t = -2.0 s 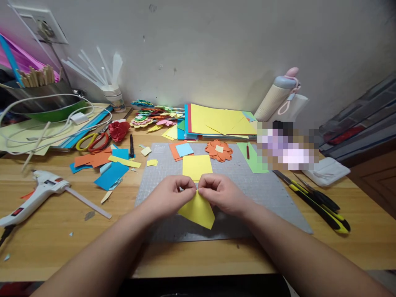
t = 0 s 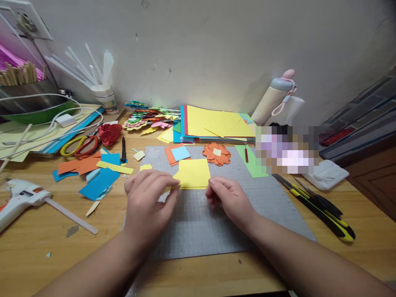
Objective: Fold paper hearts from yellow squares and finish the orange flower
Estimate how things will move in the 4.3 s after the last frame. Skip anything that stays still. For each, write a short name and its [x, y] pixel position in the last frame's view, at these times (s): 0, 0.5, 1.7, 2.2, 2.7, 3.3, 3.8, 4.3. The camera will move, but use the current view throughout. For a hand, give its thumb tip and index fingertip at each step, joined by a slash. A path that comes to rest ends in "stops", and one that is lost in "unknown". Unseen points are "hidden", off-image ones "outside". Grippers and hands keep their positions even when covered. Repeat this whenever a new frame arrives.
folded yellow paper heart: [171, 181] [167, 179] [196, 203] [195, 210] [196, 212] [196, 213] [197, 212] [195, 209]
left hand: [176, 185]/[178, 188] [169, 178]/[167, 180] [187, 213]/[189, 221] [185, 217]/[186, 227] [185, 220]/[185, 231] [189, 221]/[187, 231] [191, 223]/[193, 229] [190, 209]/[183, 218]
right hand: [209, 179]/[209, 197] [200, 199]/[193, 195] [199, 215]/[203, 221] [203, 219]/[206, 224] [204, 221]/[208, 225] [205, 220]/[207, 222] [207, 218]/[207, 222] [206, 208]/[209, 215]

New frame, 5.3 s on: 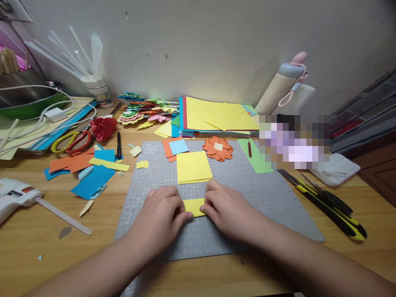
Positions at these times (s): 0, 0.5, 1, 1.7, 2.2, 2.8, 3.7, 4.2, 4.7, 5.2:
left hand: [191, 214]/[182, 219] [190, 211]/[179, 217] [191, 216]/[196, 209] [192, 214]/[198, 205] [174, 206]/[197, 202] [180, 206]/[197, 204] [177, 208]/[198, 204] [192, 212]/[197, 205] [190, 211]/[197, 205] [192, 217]/[192, 212]
right hand: [204, 205]/[211, 214] [204, 204]/[210, 211] [203, 205]/[209, 211] [204, 204]/[211, 212] [198, 230]/[191, 214] [192, 231]/[190, 224] outside/[167, 279] [203, 250]/[195, 227] [225, 223]/[225, 231] [200, 219]/[200, 214]

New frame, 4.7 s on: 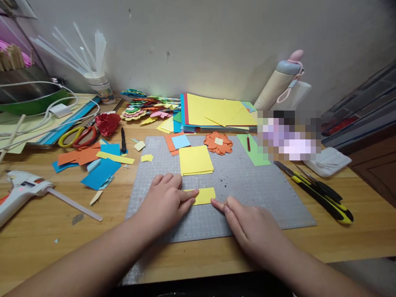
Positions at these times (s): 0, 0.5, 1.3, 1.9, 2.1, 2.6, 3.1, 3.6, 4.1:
folded yellow paper heart: [198, 196] [194, 197] [193, 198] [191, 200] [191, 202] [192, 198] stops
left hand: [193, 199]/[200, 194] [195, 203]/[195, 200] [193, 190]/[189, 200] [189, 191]/[186, 198] [186, 189]/[184, 198] [192, 190]/[185, 202] stops
right hand: [225, 208]/[226, 216] [203, 205]/[202, 201] [192, 191]/[198, 198] [195, 191]/[195, 200] [193, 198]/[195, 205] [194, 192]/[196, 198] [194, 192]/[194, 198] [193, 194]/[196, 197] [194, 190]/[197, 195]

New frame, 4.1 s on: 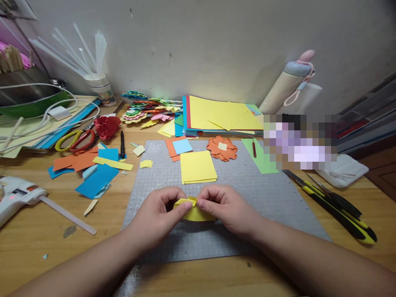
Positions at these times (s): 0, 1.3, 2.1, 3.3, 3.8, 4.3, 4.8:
folded yellow paper heart: [195, 210] [199, 223] [198, 214] [199, 214] [198, 219] [196, 218] [195, 220]
left hand: [193, 203]/[185, 216] [195, 208]/[186, 220] [192, 201]/[182, 214] [193, 210]/[197, 209] [194, 209]/[197, 213] [195, 206]/[194, 211] [196, 208]/[192, 218]
right hand: [197, 204]/[200, 209] [195, 215]/[205, 218] [198, 200]/[205, 211] [203, 206]/[204, 211] [202, 209]/[204, 213] [199, 205]/[204, 210] [196, 210]/[206, 217]

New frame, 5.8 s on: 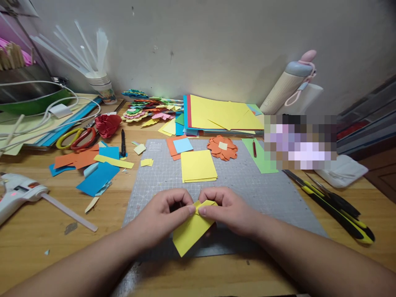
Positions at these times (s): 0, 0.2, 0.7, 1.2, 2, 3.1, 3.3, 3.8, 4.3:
folded yellow paper heart: [194, 227] [193, 227] [194, 235] [202, 212] [204, 214] [199, 203] [201, 200] [205, 203] [210, 210]
left hand: [197, 209]/[190, 217] [198, 210]/[191, 218] [197, 224]/[190, 228] [198, 202]/[189, 212] [197, 205]/[189, 212] [193, 203]/[186, 208] [196, 205]/[191, 211] [199, 204]/[193, 209] [203, 212]/[195, 222]
right hand: [198, 212]/[203, 215] [198, 209]/[207, 215] [198, 218]/[205, 227] [198, 200]/[196, 200] [196, 207]/[193, 210] [194, 211]/[192, 213] [195, 207]/[189, 207] [195, 204]/[196, 214] [196, 211]/[201, 208]

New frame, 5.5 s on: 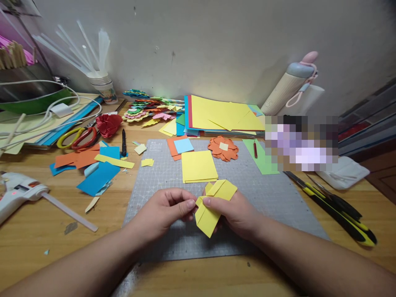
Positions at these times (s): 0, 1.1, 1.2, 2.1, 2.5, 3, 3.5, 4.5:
folded yellow paper heart: [213, 207] [213, 212] [212, 212] [211, 214] [209, 212] [209, 215] stops
left hand: [198, 203]/[197, 210] [200, 207]/[194, 216] [201, 207]/[194, 215] [200, 212]/[190, 227] [199, 212]/[190, 225] [195, 199]/[194, 208] [196, 210]/[192, 213] [197, 211]/[192, 218]
right hand: [201, 201]/[201, 203] [199, 207]/[202, 213] [199, 207]/[202, 212] [197, 220]/[199, 216] [195, 217]/[198, 220] [195, 211]/[195, 218] [194, 217]/[192, 222] [196, 217]/[193, 224]

